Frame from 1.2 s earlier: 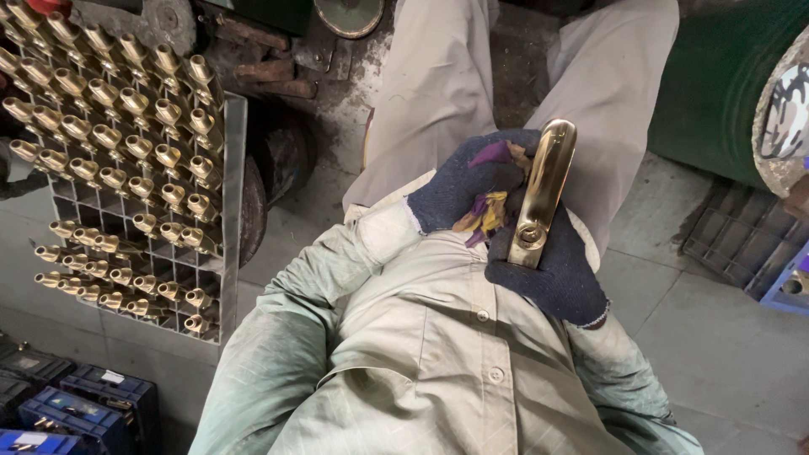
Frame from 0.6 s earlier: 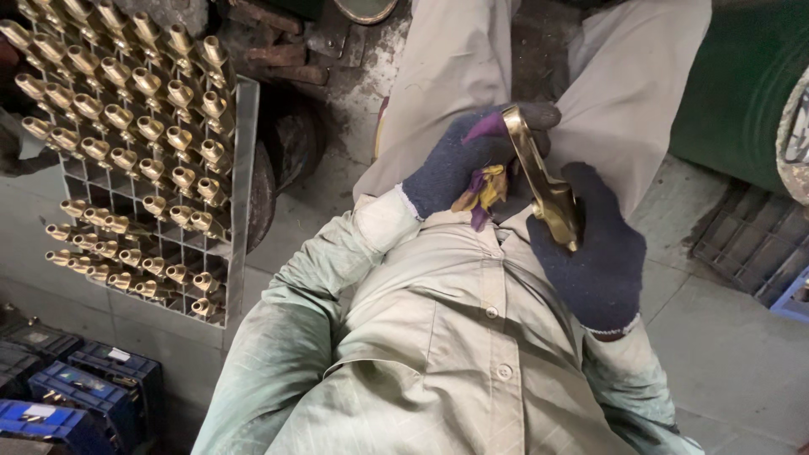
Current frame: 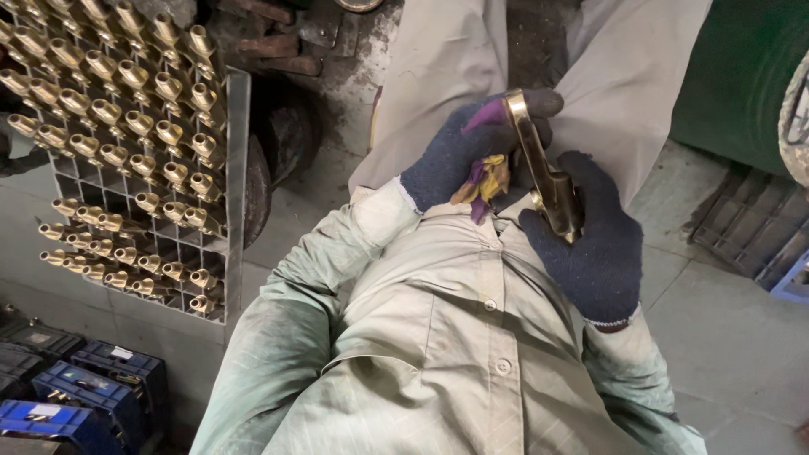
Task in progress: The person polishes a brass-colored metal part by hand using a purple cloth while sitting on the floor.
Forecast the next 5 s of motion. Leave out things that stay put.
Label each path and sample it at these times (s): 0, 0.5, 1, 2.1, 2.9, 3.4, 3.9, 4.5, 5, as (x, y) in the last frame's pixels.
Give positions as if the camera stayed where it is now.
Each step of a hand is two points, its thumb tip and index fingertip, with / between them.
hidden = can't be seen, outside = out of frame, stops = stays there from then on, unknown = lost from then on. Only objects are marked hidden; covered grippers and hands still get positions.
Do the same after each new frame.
brass faucet body: (544, 168) (563, 164) (565, 165) (569, 109) (584, 5) (572, 28) (544, 174) (532, 158) (527, 158)
purple and yellow cloth: (485, 172) (489, 150) (502, 147) (540, 106) (543, 77) (546, 58) (496, 157) (475, 149) (458, 148)
left hand: (507, 139)/(532, 119) (499, 120)/(526, 104) (528, 100)/(561, 74) (559, 54)/(579, 35) outside outside (511, 109)/(530, 78) (493, 116)/(499, 97) (468, 122)/(469, 76)
right hand: (523, 217)/(571, 160) (598, 196)/(550, 187) (649, 194)/(553, 188) (535, 168)/(537, 132) (557, 44)/(565, 40) (558, 84)/(570, 88) (527, 252)/(553, 156) (535, 204)/(524, 158) (561, 189)/(516, 180)

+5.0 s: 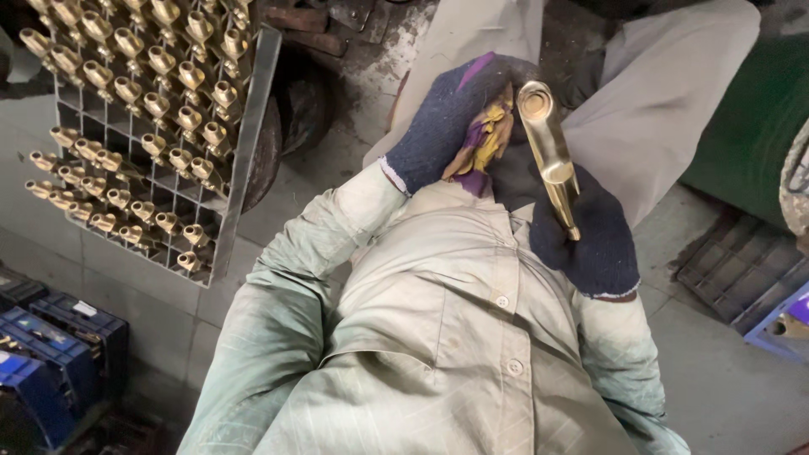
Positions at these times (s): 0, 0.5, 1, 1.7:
brass faucet body: (550, 158) (541, 140) (541, 139) (524, 124)
left hand: (496, 115)/(506, 69) (490, 97)/(508, 68) (493, 86)/(515, 96) (484, 85)/(498, 83)
right hand: (583, 190)/(535, 179) (561, 192)/(534, 170) (560, 180)/(536, 183) (521, 166)/(540, 110)

